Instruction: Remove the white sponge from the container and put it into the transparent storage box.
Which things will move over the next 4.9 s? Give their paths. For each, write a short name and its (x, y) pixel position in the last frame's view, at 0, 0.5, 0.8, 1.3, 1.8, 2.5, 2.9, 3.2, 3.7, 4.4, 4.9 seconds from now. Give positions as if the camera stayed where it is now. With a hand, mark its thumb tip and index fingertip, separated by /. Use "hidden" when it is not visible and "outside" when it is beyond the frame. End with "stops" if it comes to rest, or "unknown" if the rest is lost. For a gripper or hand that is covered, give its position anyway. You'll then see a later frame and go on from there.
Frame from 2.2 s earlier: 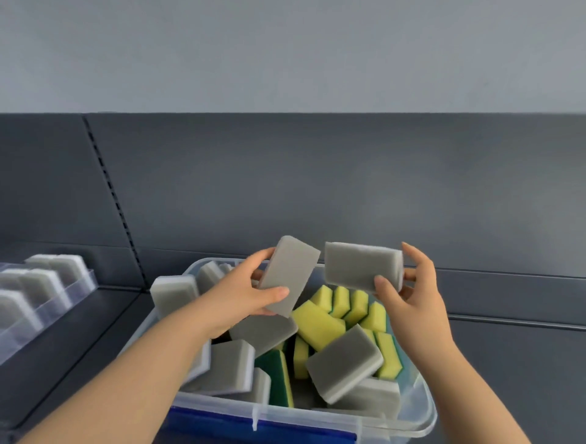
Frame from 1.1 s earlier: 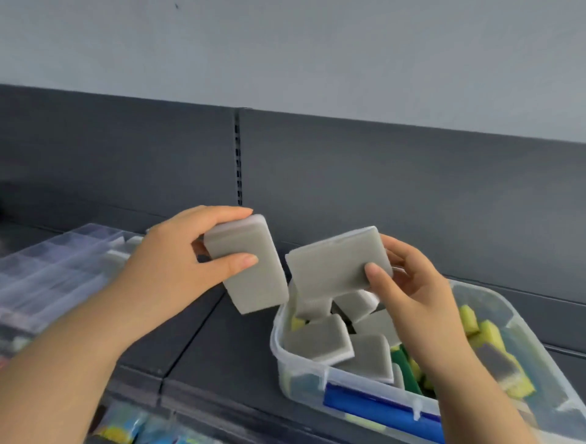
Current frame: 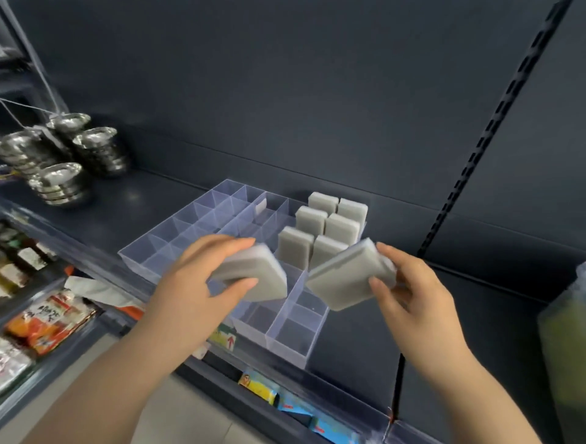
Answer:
grey-white sponge: (255, 273) (259, 240) (261, 238) (274, 245) (275, 260) (282, 272) stops
grey-white sponge: (351, 275) (323, 273) (316, 287) (319, 289) (317, 288) (317, 288) (317, 278) stops
left hand: (250, 283)/(255, 244) (257, 250)/(261, 216) (260, 246)/(267, 214) (276, 253)/(291, 225) (276, 264)/(293, 242) (281, 277)/(297, 253) (279, 265)/(294, 242) (308, 244)/(330, 224) outside outside outside
right hand: (372, 282)/(373, 251) (335, 277)/(330, 245) (323, 294)/(314, 264) (323, 291)/(318, 263) (320, 290)/(315, 264) (317, 286)/(321, 251) (318, 274)/(332, 244) (354, 276)/(375, 243) outside outside outside

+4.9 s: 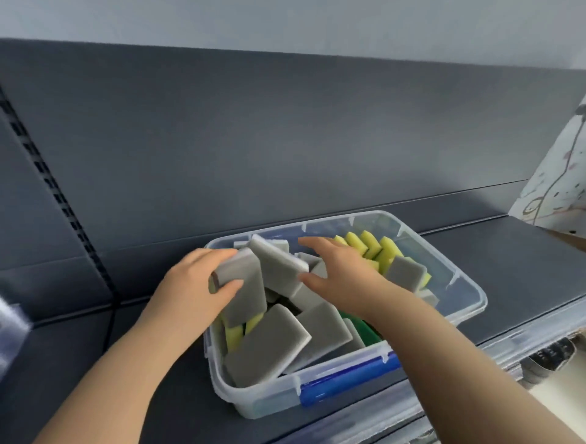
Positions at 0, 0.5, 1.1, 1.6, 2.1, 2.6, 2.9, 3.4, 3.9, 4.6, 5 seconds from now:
grey-white sponge: (241, 287) (240, 265) (265, 244) (319, 260) (333, 230) (122, 416) outside hidden outside outside outside
grey-white sponge: (277, 265) (273, 266) (364, 224) (360, 240) (394, 203) (286, 310) outside outside outside outside outside
left hand: (239, 281)/(237, 249) (241, 253)/(235, 227) (267, 235)/(264, 205) (324, 251)/(311, 223) (348, 233)/(336, 189) outside/(55, 432) unknown
right hand: (297, 271)/(297, 234) (279, 282)/(273, 249) (360, 215)/(351, 186) (357, 244)/(344, 215) (382, 205)/(384, 169) (301, 316)/(292, 253) outside outside outside outside outside

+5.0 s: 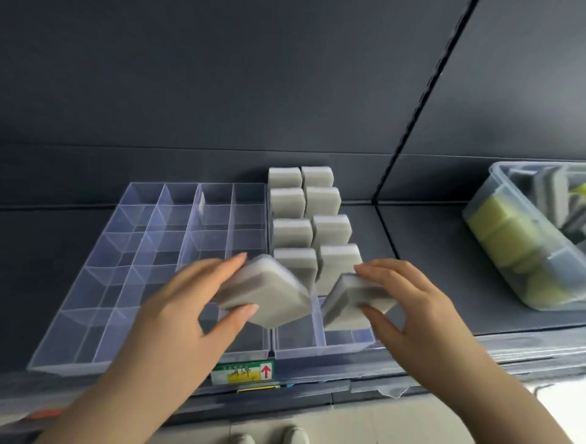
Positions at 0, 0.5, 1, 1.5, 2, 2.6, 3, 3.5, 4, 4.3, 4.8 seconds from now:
grey-white sponge: (266, 291) (291, 296) (303, 299) (299, 315) (304, 316) (296, 310) stops
grey-white sponge: (355, 301) (346, 312) (347, 313) (346, 314) (347, 313) (342, 305) (338, 301) stops
left hand: (254, 313)/(248, 255) (287, 311)/(290, 261) (306, 310)/(309, 272) (300, 324)/(307, 288) (310, 340)/(312, 293) (464, 310)/(467, 273) outside outside outside outside outside
right hand: (363, 315)/(351, 275) (349, 318)/(336, 284) (350, 319)/(336, 286) (350, 318)/(336, 287) (346, 316)/(335, 275) (518, 333)/(515, 278) outside outside outside outside outside

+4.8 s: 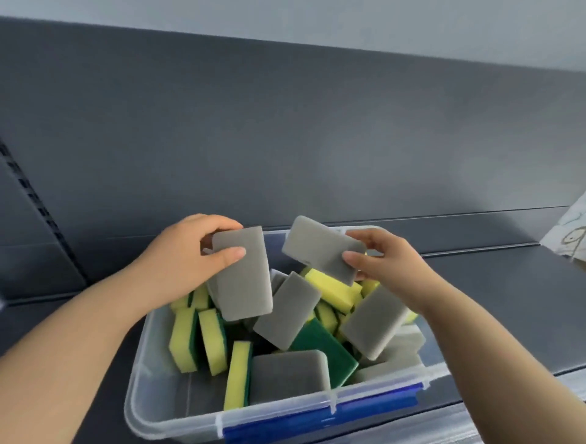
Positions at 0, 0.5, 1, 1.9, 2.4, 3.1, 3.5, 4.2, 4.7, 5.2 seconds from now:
grey-white sponge: (243, 273) (304, 261) (287, 264) hidden hidden outside outside outside outside outside
grey-white sponge: (323, 249) (347, 248) (356, 246) outside outside outside outside outside outside outside
left hand: (241, 251)/(245, 231) (292, 238)/(290, 221) (289, 265)/(250, 240) unknown
right hand: (342, 254)/(342, 234) (354, 273)/(346, 240) (359, 265)/(356, 227) outside outside outside outside outside outside outside

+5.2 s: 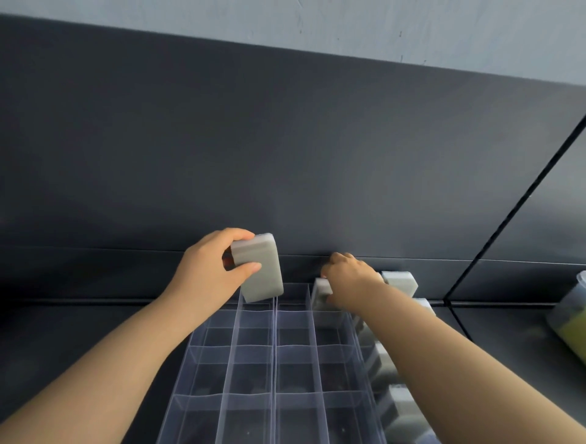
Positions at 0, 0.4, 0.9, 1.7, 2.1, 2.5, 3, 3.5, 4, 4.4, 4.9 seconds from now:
grey-white sponge: (257, 268) (264, 269) (297, 277) (297, 291) stops
left hand: (256, 266)/(255, 238) (263, 267)/(262, 238) (296, 273)/(302, 255) (296, 291)/(294, 276) (298, 289)/(297, 271) (310, 255)/(311, 234) (375, 296)/(365, 263) outside/(415, 393) outside outside outside
right hand: (331, 289)/(324, 274) (331, 286)/(326, 271) (339, 281)/(329, 271) (344, 279)/(325, 268) (334, 282)/(324, 269) (362, 244)/(360, 231) (401, 281)/(394, 243) outside/(491, 405) outside outside outside

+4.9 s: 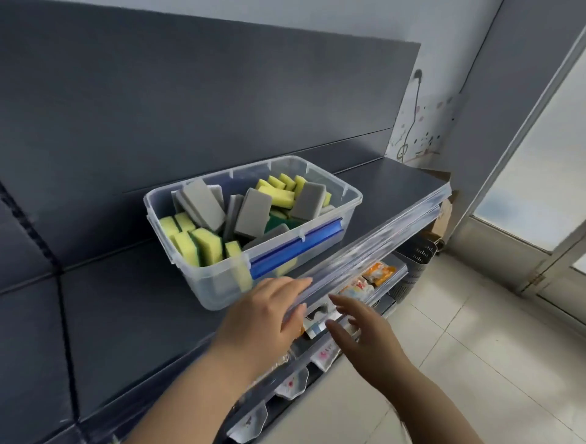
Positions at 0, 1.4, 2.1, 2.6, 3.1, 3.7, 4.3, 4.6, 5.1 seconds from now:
grey-white sponge: (267, 237) (275, 166) (330, 139) (317, 150) (276, 171) outside outside outside outside
grey-white sponge: (308, 201) (308, 201) (311, 202) (300, 172) (252, 181) outside hidden hidden hidden
left hand: (302, 306)/(309, 279) (264, 209)/(263, 199) (316, 206)/(298, 201) (303, 179)/(282, 147) (250, 185)/(227, 166) unknown
right hand: (324, 324)/(324, 295) (287, 172)/(277, 169) (336, 153)/(337, 133) (325, 158)/(319, 146) (286, 172)/(286, 161) outside outside outside outside

